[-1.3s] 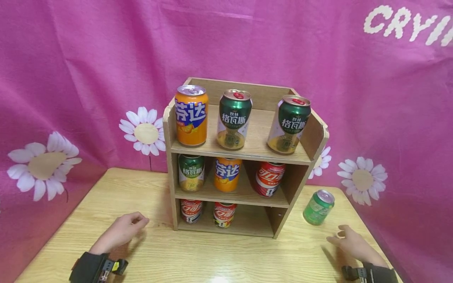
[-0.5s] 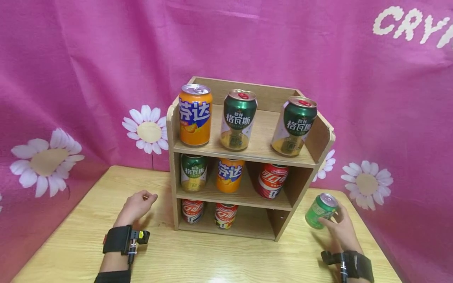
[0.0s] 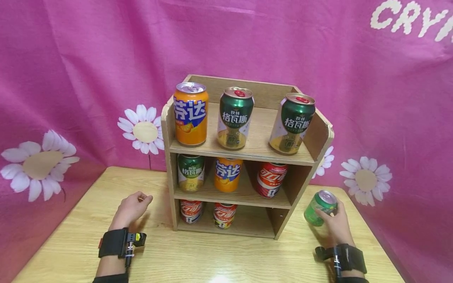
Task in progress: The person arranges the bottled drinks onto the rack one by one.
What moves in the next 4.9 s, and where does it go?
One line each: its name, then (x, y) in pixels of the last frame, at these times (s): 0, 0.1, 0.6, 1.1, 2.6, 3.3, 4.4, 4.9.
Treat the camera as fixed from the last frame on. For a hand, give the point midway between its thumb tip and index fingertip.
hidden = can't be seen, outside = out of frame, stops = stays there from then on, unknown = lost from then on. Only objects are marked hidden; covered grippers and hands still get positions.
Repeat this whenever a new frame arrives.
green Sprite can: (320, 208) (320, 209) (321, 210) (321, 212) (306, 232) (273, 235) (258, 219) (258, 218)
right hand: (324, 199) (323, 199) (323, 201) (320, 202) (302, 221) (269, 224) (258, 205) (258, 203)

